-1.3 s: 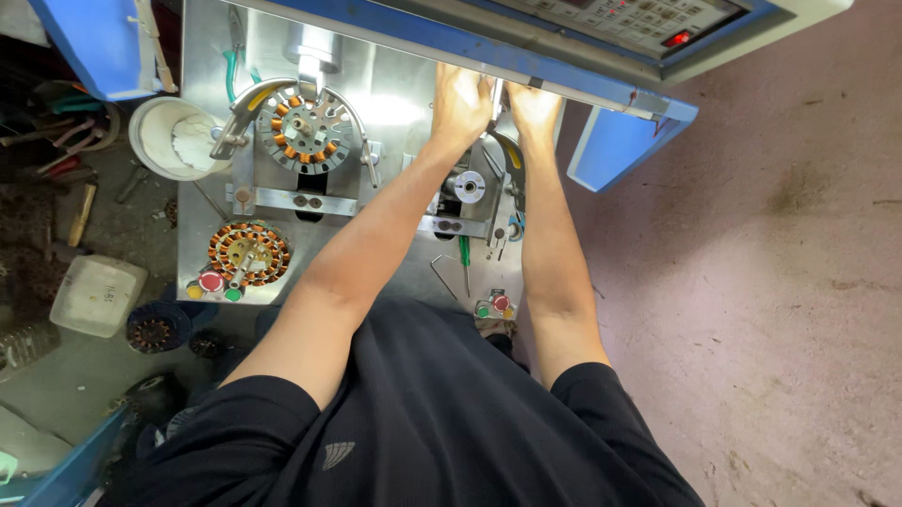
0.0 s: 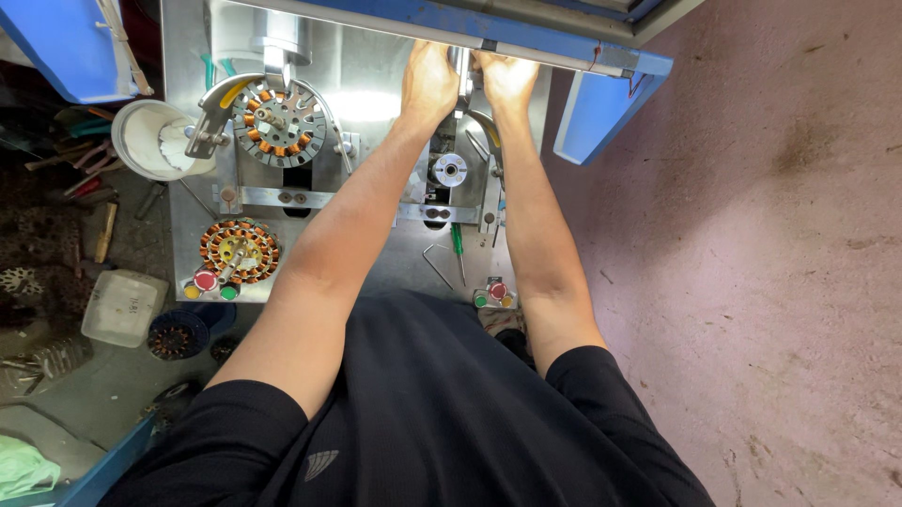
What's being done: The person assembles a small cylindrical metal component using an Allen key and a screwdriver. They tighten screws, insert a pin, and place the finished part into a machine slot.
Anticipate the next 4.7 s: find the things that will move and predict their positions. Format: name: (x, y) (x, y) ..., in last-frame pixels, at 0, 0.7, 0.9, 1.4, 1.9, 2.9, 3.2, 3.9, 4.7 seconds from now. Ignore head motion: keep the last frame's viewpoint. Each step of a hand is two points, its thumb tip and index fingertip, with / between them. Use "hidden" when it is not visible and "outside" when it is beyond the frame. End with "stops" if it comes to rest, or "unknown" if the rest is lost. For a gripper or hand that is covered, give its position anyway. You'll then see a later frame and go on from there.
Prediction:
left hand: (448, 57)/(456, 38) (449, 49)/(456, 26) (446, 51)/(456, 25) (463, 41)/(458, 26) (459, 42)/(458, 25) (457, 48)/(456, 32) (456, 48)/(457, 34) (452, 49)/(455, 32) (448, 53)/(454, 34)

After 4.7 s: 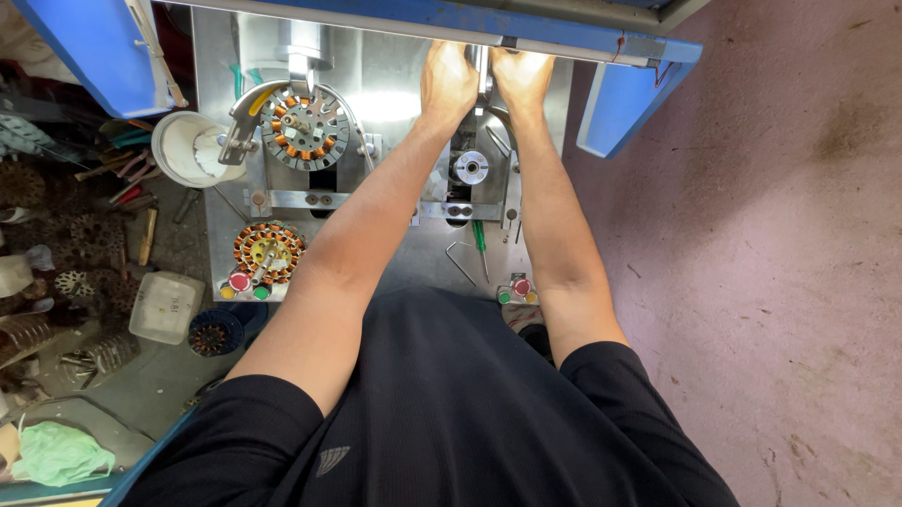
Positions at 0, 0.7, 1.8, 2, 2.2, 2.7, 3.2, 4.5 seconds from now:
large L-shaped Allen key: (455, 261) (455, 261) (455, 261) (452, 252) (449, 257) (524, 120) hidden (517, 68)
left hand: (467, 52)/(473, 32) (471, 51)/(474, 33) (459, 51)/(477, 24) (469, 45)/(476, 33) (477, 46)/(470, 50) (466, 46)/(474, 29) (462, 48)/(465, 43) (440, 148)/(444, 129)
right hand: (490, 34)/(502, 26) (488, 32)/(502, 27) (485, 164)/(488, 161) (452, 255)/(464, 249) (453, 274)/(463, 270) (537, 119)/(525, 99) (503, 36)/(502, 30) (518, 76)/(513, 63)

